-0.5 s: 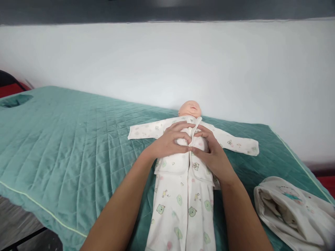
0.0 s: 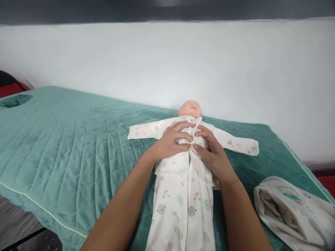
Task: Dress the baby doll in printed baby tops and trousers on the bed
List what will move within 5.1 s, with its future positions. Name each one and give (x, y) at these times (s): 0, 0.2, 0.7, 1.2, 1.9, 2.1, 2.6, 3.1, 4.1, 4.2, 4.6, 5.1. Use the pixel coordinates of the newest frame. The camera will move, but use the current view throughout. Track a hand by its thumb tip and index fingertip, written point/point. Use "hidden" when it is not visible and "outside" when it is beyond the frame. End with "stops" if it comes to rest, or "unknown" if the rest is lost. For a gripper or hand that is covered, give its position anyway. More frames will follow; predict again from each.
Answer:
baby doll in white bodysuit: (187, 157) (187, 157) (187, 157) (187, 157) (187, 157) (187, 157) (187, 157) (187, 157) (187, 157) (187, 157) (187, 157) (186, 137)
printed baby top: (188, 148) (188, 148) (187, 148) (210, 138) (218, 145) (215, 138) (211, 143) (214, 151) (217, 154) (218, 155) (157, 147) (159, 148)
left hand: (190, 145)/(192, 146) (192, 145)/(198, 142) (189, 146)/(187, 145) (167, 117)/(165, 120) (147, 120)/(144, 119) (162, 123)/(163, 116) (164, 126)/(172, 119) (152, 124)/(161, 119) (158, 130)/(157, 122) (156, 131)/(156, 122) stops
right hand: (194, 143)/(195, 137) (196, 139)/(195, 137) (196, 139)/(200, 141) (223, 133)/(221, 136) (229, 138)/(234, 137) (214, 136)/(220, 128) (213, 138)/(205, 125) (211, 136)/(213, 128) (212, 137)/(216, 131) (213, 137)/(217, 131) (203, 128)/(200, 116) (159, 130)/(157, 124)

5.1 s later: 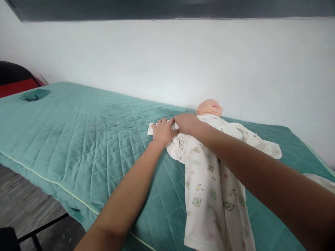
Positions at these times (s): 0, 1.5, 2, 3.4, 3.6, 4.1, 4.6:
baby doll in white bodysuit: (210, 136) (215, 149) (206, 147) (202, 131) (203, 130) (199, 121) (199, 122)
printed baby top: (178, 146) (181, 144) (244, 152) (237, 156) (237, 156) (231, 151) (234, 153)
left hand: (177, 130)/(174, 122) (173, 126)/(174, 118) (168, 128)/(170, 119) (231, 138)/(230, 137) (234, 139)/(234, 136) (226, 125)/(227, 124) (231, 127)/(231, 124)
right hand: (178, 129)/(176, 122) (236, 124)/(235, 118) (245, 134)/(243, 132) (248, 135)/(243, 135) (247, 134)/(243, 135) (255, 135)/(251, 136) (258, 136)/(256, 133)

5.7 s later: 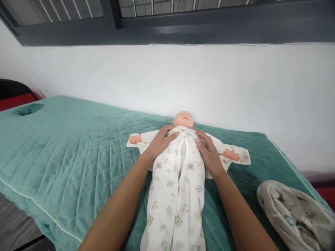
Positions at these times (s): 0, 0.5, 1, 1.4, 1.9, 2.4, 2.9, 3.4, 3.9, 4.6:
printed baby trousers: (177, 190) (175, 190) (175, 192) (175, 192) (175, 192) (175, 192) (174, 194) (174, 197) (172, 209) (169, 223)
left hand: (178, 132)/(177, 127) (180, 137)/(177, 129) (181, 139)/(178, 131) (181, 138)/(179, 134) (181, 139)/(179, 131) (181, 140)/(179, 141) (178, 140)/(179, 143) (179, 142)/(178, 144) (173, 156)/(164, 162) (169, 161)/(164, 161)
right hand: (197, 139)/(195, 133) (189, 145)/(192, 131) (188, 148)/(191, 132) (188, 148)/(190, 132) (188, 149)/(191, 132) (188, 150)/(189, 134) (187, 149)/(190, 141) (185, 149)/(192, 152) (190, 155)/(191, 156) (190, 168)/(192, 170)

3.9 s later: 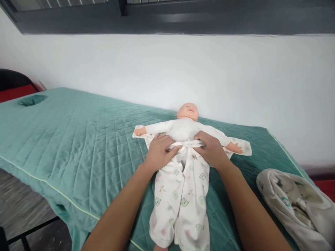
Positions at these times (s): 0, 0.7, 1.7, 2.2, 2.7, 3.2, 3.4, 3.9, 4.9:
printed baby trousers: (181, 190) (180, 197) (180, 197) (185, 187) (187, 180) (187, 185) (187, 188) (188, 190) (184, 200)
left hand: (180, 145)/(171, 151) (176, 150)/(171, 150) (166, 160)/(164, 157) (177, 147)/(174, 147) (177, 147)/(175, 144) (177, 160)/(175, 158) (177, 158)/(174, 156) (182, 184)/(173, 183) (182, 233)/(178, 189)
right hand: (196, 145)/(197, 145) (196, 156)/(198, 158) (196, 177)/(201, 168) (201, 159)/(205, 157) (200, 154)/(207, 159) (205, 164)/(207, 160) (198, 172)/(201, 175) (199, 168)/(200, 165) (195, 195)/(201, 184)

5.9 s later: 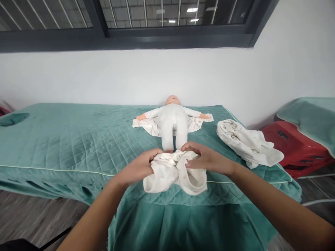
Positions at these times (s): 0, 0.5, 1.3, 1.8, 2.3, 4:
baby doll in white bodysuit: (173, 119) (173, 119) (173, 119) (173, 119) (173, 119) (134, 108)
printed baby trousers: (175, 169) (180, 175) (170, 196) (167, 175) (142, 141) (147, 140)
left hand: (169, 169)/(169, 162) (161, 165)/(174, 153) (166, 151)/(146, 134) (134, 134)/(125, 140) (111, 67)/(111, 86) (125, 102)/(132, 107)
right hand: (185, 164)/(182, 154) (191, 140)/(195, 151) (162, 130)/(182, 151) unknown

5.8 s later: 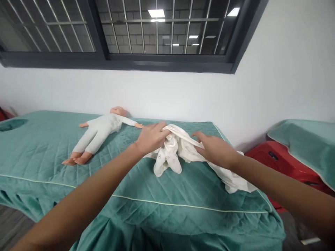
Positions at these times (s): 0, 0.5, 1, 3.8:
printed baby top: (184, 143) (172, 145) (129, 156) hidden
printed baby trousers: (167, 159) (150, 159) (119, 183) hidden
left hand: (163, 132)/(165, 133) (176, 159)/(181, 150) (115, 169)/(109, 153) unknown
right hand: (196, 146)/(192, 136) (167, 158)/(163, 153) (110, 168)/(104, 163) (162, 165)/(161, 161)

